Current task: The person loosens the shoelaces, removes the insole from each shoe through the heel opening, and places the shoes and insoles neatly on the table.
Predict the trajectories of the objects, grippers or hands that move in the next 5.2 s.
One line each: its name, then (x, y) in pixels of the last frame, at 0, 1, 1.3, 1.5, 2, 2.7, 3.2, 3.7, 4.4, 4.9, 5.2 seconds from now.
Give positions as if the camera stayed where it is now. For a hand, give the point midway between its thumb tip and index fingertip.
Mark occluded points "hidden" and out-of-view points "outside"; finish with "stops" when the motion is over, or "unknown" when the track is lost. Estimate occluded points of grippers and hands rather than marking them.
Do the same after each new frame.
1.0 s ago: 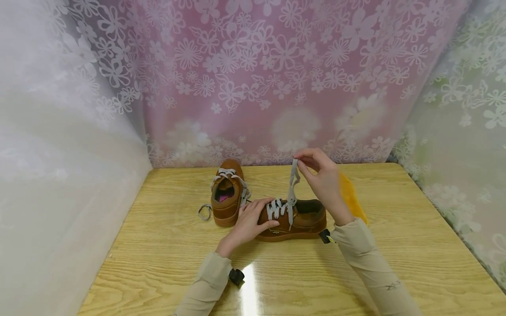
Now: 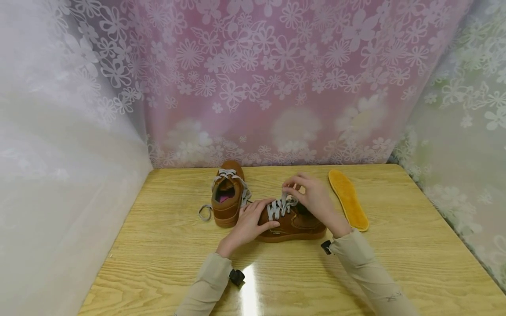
gray shoelace: (282, 205) (283, 205) (282, 205) (278, 206) (283, 210) (283, 214) (282, 215) (283, 212) stops
right hand: (289, 190) (301, 200) (294, 205) (288, 213) (305, 203) (290, 218) (293, 202) (294, 196) (298, 195) stops

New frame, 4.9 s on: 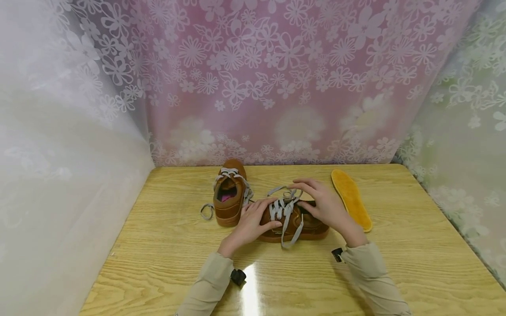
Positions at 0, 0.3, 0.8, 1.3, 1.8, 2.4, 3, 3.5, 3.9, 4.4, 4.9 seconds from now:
gray shoelace: (286, 212) (287, 212) (287, 208) (291, 201) (284, 206) (287, 203) (283, 207) (286, 205) (282, 212) stops
right hand: (299, 196) (303, 195) (305, 195) (317, 180) (299, 206) (319, 183) (299, 200) (308, 188) (296, 205) (301, 195) (299, 198)

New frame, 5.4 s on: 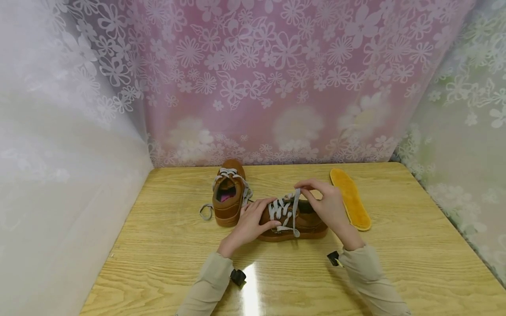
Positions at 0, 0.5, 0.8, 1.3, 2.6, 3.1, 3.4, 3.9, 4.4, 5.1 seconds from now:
gray shoelace: (288, 212) (286, 214) (282, 216) (286, 228) stops
right hand: (302, 190) (298, 199) (292, 217) (304, 226) (300, 204) (293, 206) (297, 207) (308, 219) (311, 211) (305, 195)

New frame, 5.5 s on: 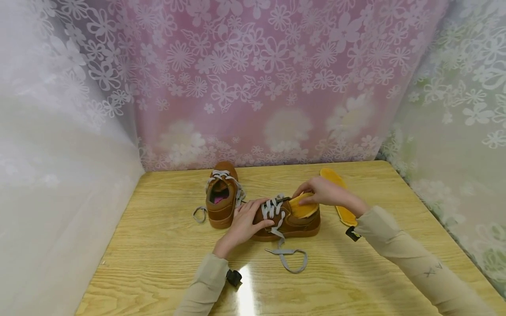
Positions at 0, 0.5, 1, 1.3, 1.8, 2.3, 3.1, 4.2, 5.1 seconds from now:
yellow fleece insole: (302, 206) (311, 202) (304, 205) (304, 205) (317, 195) (325, 178) (323, 208) (314, 196) (315, 198)
left hand: (277, 209) (277, 210) (276, 209) (277, 209) (277, 209) (276, 209) (276, 209) (276, 209) (290, 261)
right hand: (302, 201) (323, 192) (310, 215) (313, 211) (329, 195) (334, 180) (324, 211) (315, 198) (289, 194)

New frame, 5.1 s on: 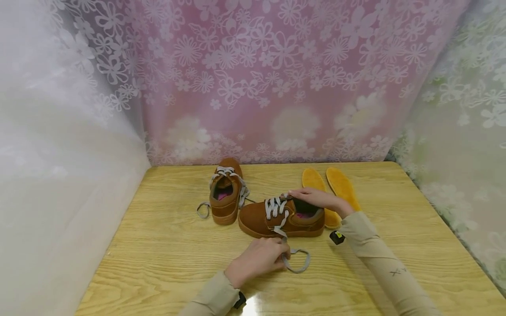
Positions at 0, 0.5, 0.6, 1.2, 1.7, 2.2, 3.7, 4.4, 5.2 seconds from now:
brown suede shoe: (281, 219) (283, 221) (283, 222) (286, 230) (281, 231) (275, 227) (274, 226) (273, 227) (230, 200)
gray shoelace: (281, 227) (278, 228) (278, 228) (276, 223) (276, 212) (272, 207) (272, 205) (272, 204) (227, 179)
left hand: (293, 261) (281, 255) (278, 255) (274, 246) (266, 236) (258, 228) (268, 225) (271, 222) (224, 207)
right hand: (294, 193) (296, 197) (298, 198) (307, 211) (302, 219) (297, 214) (295, 214) (291, 218) (247, 197)

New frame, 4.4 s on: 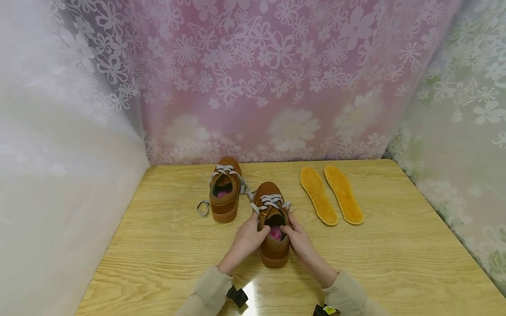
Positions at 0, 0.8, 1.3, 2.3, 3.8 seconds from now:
brown suede shoe: (272, 224) (230, 198) (180, 210) (180, 216) hidden
gray shoelace: (270, 202) (227, 177) (175, 188) (178, 197) hidden
left hand: (270, 219) (224, 204) (177, 217) (175, 212) unknown
right hand: (289, 215) (246, 194) (198, 202) (196, 206) unknown

